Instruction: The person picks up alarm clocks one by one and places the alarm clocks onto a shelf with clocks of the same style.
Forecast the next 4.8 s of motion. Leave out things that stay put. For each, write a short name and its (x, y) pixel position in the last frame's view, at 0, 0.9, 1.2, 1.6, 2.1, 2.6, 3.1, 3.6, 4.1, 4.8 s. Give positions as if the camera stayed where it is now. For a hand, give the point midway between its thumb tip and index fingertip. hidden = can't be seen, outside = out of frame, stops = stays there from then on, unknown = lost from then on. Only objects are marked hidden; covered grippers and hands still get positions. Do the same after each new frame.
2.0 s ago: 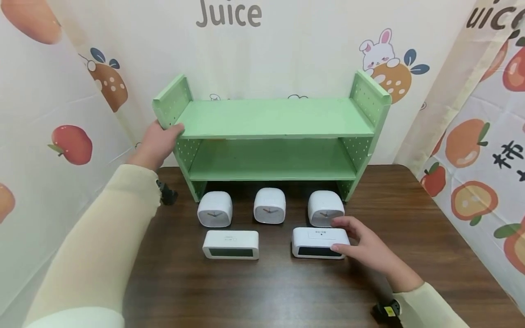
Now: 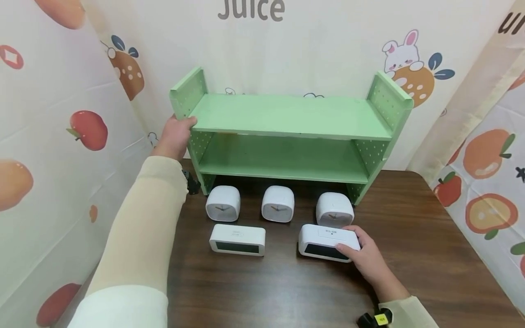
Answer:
white rectangular digital clock: (328, 243) (318, 222) (312, 211) (307, 195) (299, 177) (285, 154) (267, 130) (259, 107) (250, 86) (246, 94)
right hand: (340, 238) (329, 214) (323, 203) (318, 187) (311, 167) (295, 142) (278, 117) (268, 91) (260, 71) (254, 80)

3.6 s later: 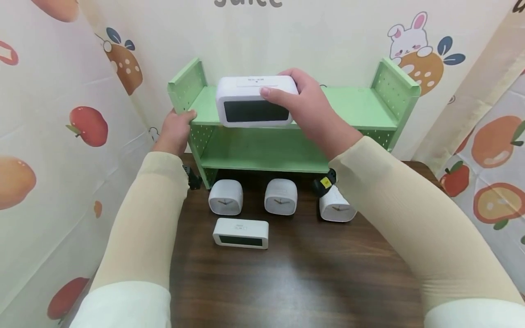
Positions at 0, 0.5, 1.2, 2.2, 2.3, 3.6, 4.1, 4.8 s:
white rectangular digital clock: (257, 101) (248, 80) (245, 87) (239, 90) stops
right hand: (267, 84) (258, 63) (252, 72) (244, 78) (244, 76) (262, 62) (275, 66) (272, 105)

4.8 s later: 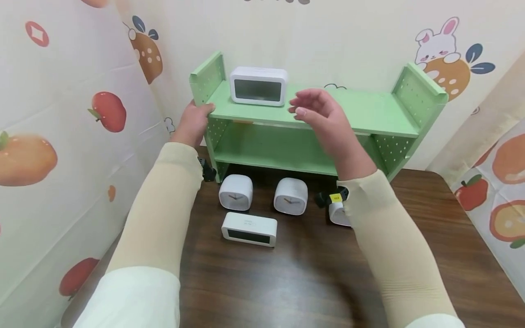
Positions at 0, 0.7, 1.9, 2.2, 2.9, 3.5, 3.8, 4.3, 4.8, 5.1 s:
right hand: (297, 103) (289, 158) (261, 200) (256, 208) (256, 224) (258, 224) stops

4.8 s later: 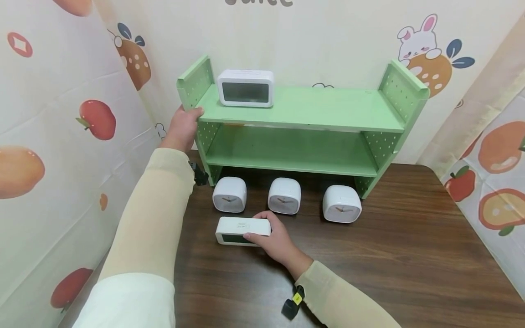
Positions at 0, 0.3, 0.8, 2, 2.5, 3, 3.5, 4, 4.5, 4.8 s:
cream-white rectangular digital clock: (243, 231) (243, 232) (245, 224) (271, 199) (294, 181) (303, 171) (310, 165) (327, 143) (339, 114) (340, 98)
right hand: (249, 228) (249, 229) (252, 221) (282, 194) (306, 174) (314, 163) (322, 154) (339, 129) (351, 98) (352, 82)

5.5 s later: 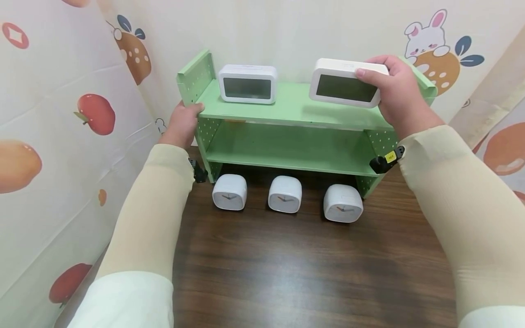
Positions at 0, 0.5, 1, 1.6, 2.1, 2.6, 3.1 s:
cream-white rectangular digital clock: (349, 83) (340, 82) (335, 91) stops
right hand: (361, 67) (350, 67) (343, 77) (344, 78) (346, 78) (349, 75) (355, 70)

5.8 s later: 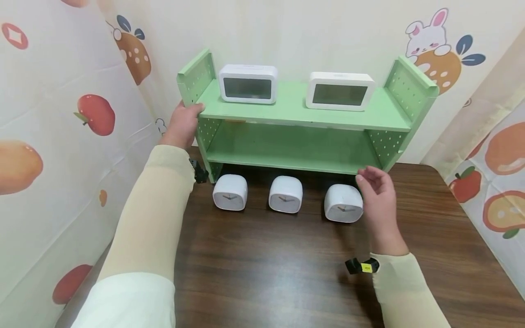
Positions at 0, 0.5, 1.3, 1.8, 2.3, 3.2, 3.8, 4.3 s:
white rounded analog clock: (344, 203) (344, 203) (342, 200) (344, 200) (347, 196) (361, 175) (354, 150) (347, 146)
right hand: (364, 171) (354, 185) (344, 198) (345, 198) (348, 194) (362, 173) (354, 145) (347, 142)

